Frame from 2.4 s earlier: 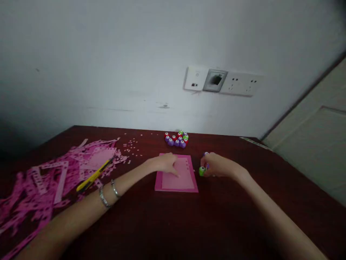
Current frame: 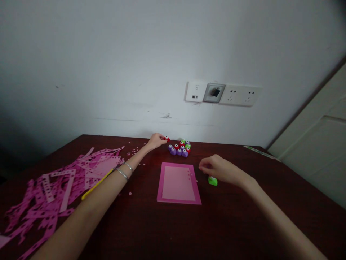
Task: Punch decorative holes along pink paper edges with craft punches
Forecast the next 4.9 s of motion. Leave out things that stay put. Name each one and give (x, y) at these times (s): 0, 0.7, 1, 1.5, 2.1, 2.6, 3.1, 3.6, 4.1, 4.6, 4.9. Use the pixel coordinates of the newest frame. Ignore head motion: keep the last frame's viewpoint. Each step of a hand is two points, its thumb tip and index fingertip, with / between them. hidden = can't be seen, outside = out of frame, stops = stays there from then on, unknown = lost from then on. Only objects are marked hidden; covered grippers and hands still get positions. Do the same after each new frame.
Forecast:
red craft punch: (167, 140) (185, 159) (188, 164) (190, 168) (197, 167) (201, 173) (201, 178) (199, 177) stops
left hand: (168, 142)/(166, 142) (182, 163)/(184, 161) (184, 167)/(186, 165) (186, 171)/(189, 169) (167, 166)/(168, 165) (169, 171)/(167, 168) (169, 167)/(167, 166) (169, 163)/(169, 163) stops
right hand: (202, 168)/(201, 172) (200, 164)/(196, 162) (196, 169)/(191, 163) (194, 172)/(190, 167) (200, 172)/(199, 168) (204, 177)/(204, 175) (204, 181)/(202, 177) (202, 181)/(201, 177) stops

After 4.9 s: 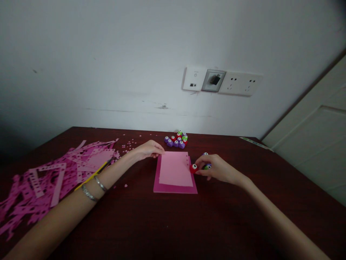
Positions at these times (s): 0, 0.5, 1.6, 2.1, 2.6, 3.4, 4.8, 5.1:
left hand: (164, 154)/(165, 154) (164, 154)/(164, 154) (167, 160)/(167, 160) (168, 162)/(166, 158) (173, 158)/(172, 160) (192, 163)/(184, 173) (195, 168)/(183, 174) (184, 177)/(178, 168)
right hand: (196, 172)/(195, 169) (196, 172)/(195, 168) (192, 175)/(189, 172) (191, 175)/(189, 172) (193, 166)/(196, 172) (187, 166)/(198, 181) (190, 172)/(196, 181) (187, 168)/(197, 179)

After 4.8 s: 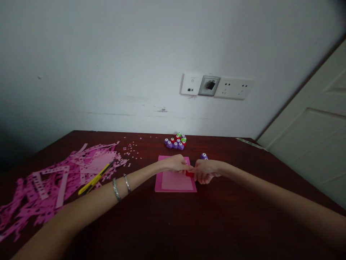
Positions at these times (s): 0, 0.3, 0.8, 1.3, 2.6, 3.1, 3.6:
left hand: (195, 168)/(183, 174) (184, 176)/(178, 168) (179, 183)/(176, 172) stops
right hand: (189, 172)/(195, 180) (186, 168)/(197, 178) (195, 177)/(189, 170) (191, 174)/(186, 172) (191, 173)/(187, 170) stops

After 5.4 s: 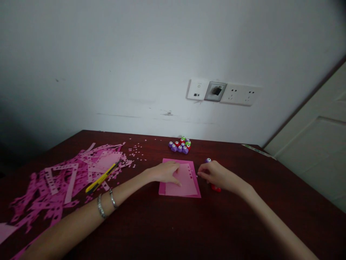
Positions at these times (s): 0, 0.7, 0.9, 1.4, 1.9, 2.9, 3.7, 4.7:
purple craft punch: (171, 145) (171, 145) (171, 144) (175, 140) (187, 158) (203, 172) (205, 177) (202, 176)
left hand: (182, 184)/(178, 173) (170, 147)/(169, 147) (170, 147)/(169, 147) (172, 142)/(171, 141) (181, 162)/(182, 159) (172, 165)/(171, 163) (170, 170)/(170, 164) (171, 159)/(172, 160)
right hand: (199, 173)/(200, 179) (201, 172)/(202, 179) (201, 172)/(202, 179) (204, 168)/(204, 173) (200, 166)/(195, 164) (207, 175)/(204, 172) (209, 181)/(206, 178) (206, 180)/(203, 175)

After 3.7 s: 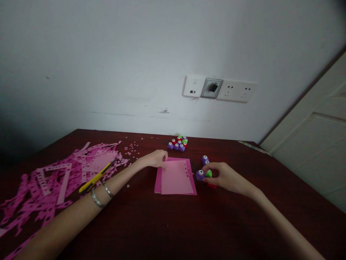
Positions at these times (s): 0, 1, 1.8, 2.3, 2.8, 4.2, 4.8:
purple craft punch: (201, 175) (198, 173) (197, 174) (196, 175) (194, 178) (191, 181) (191, 180)
left hand: (166, 168)/(166, 163) (167, 157)/(168, 158) (168, 158)/(168, 159) (168, 158)/(169, 159) (168, 160)/(169, 161) (178, 186)/(177, 172) (180, 168)/(175, 172)
right hand: (204, 178)/(202, 176) (201, 177)/(199, 172) (200, 178)/(197, 174) (200, 178)/(197, 175) (197, 181)/(194, 176) (194, 183)/(191, 177) (194, 173)/(200, 184)

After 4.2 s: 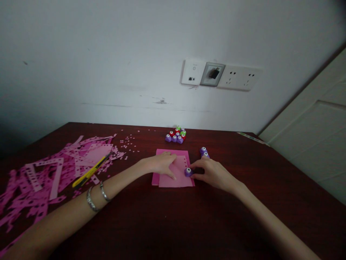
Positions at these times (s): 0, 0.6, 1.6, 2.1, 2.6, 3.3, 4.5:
purple craft punch: (189, 173) (189, 172) (187, 173) (188, 175) (189, 174) (188, 174) (199, 173)
left hand: (176, 178)/(174, 164) (178, 160)/(172, 164) (185, 163)/(181, 173) (195, 171)/(184, 177) (193, 172)/(184, 177) (191, 170)/(182, 174) (175, 180)/(173, 167)
right hand: (192, 175)/(189, 169) (192, 165)/(198, 175) (184, 169)/(198, 184) (185, 171)/(196, 182) (187, 171)/(195, 180) (184, 170)/(196, 180) (203, 178)/(199, 173)

